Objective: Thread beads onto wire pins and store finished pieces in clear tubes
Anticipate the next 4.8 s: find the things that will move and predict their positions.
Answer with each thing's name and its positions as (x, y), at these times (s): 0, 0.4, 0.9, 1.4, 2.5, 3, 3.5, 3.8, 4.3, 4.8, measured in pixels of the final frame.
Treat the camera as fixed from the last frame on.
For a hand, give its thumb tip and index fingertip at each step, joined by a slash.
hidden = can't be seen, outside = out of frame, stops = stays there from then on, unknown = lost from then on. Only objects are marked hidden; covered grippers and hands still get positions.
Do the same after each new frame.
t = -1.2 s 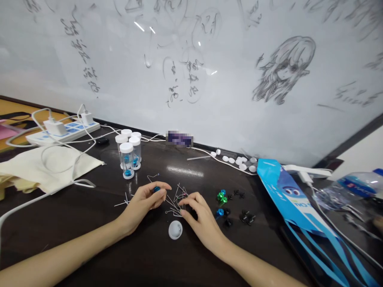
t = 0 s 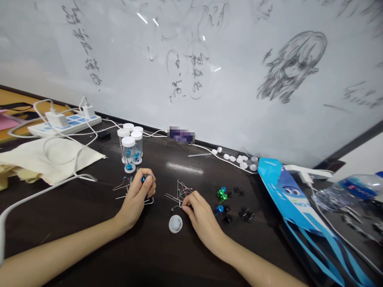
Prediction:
wire pin with blue beads: (144, 179) (144, 181) (154, 195) (155, 190) (168, 191) (169, 192) (169, 192) (170, 200) (170, 193) (172, 197)
left hand: (153, 175)/(154, 179) (155, 177)/(155, 182) (164, 193)/(158, 199) (162, 189)/(159, 195) (173, 194)/(174, 192) (172, 195)/(175, 192) (172, 196)/(174, 193) (174, 202)/(173, 203) (171, 194)/(176, 194) (175, 202)/(177, 197)
right hand: (187, 205)/(183, 208) (191, 198)/(191, 204) (186, 202)/(188, 208) (188, 200)/(185, 206) (196, 204)/(188, 206) (194, 196)/(193, 199) (197, 195)/(195, 204) (193, 192)/(193, 199) (198, 193)/(193, 194) (232, 191)/(233, 195)

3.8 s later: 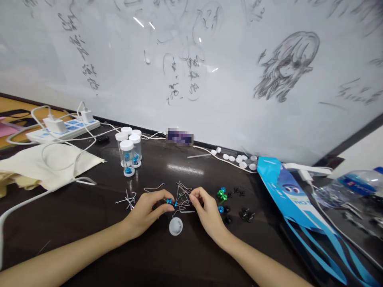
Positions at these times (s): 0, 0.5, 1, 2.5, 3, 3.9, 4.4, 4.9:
small black bead: hidden hidden (233, 194) (181, 200) stops
left hand: (173, 205)/(173, 205) (171, 196)/(176, 196) (175, 204)/(176, 199) (176, 198)/(177, 195) (178, 204)/(179, 198) (178, 200)/(179, 198) stops
right hand: (193, 193)/(192, 200) (198, 194)/(192, 196) (232, 191)/(233, 195) (184, 204)/(181, 202) (184, 202)/(185, 198) (186, 204)/(183, 197) stops

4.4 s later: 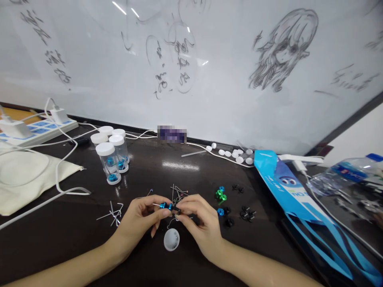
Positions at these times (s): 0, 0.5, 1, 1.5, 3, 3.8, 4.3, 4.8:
wire pin with blue beads: (165, 206) (166, 206) (166, 206) (165, 209) (166, 214) (163, 205) stops
left hand: (172, 209)/(173, 207) (173, 208)/(173, 206) (172, 209)/(173, 207) (170, 213)/(172, 207) (170, 218)/(175, 215) (169, 208)/(169, 204) stops
right hand: (180, 215)/(177, 210) (180, 215)/(177, 210) (181, 216)/(175, 210) (179, 218)/(175, 211) (181, 216)/(174, 208) (187, 215)/(176, 204) stops

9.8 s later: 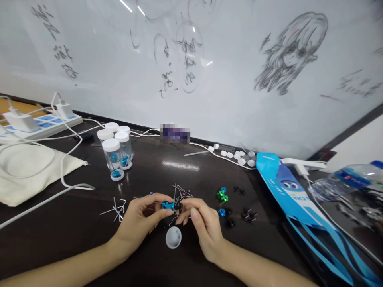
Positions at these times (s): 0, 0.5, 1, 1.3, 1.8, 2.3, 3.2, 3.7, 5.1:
right hand: (192, 211)/(181, 203) (192, 209)/(179, 206) (193, 208)/(181, 202) (193, 209)/(180, 204) (193, 209)/(179, 203) (193, 208)/(180, 201) (194, 208)/(180, 204) (194, 208)/(180, 205) (179, 211)/(177, 203)

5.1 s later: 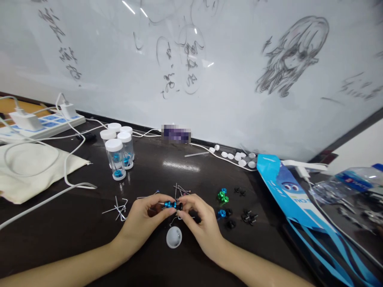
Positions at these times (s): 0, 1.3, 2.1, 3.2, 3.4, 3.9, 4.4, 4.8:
right hand: (180, 210)/(178, 202) (192, 204)/(180, 203) stops

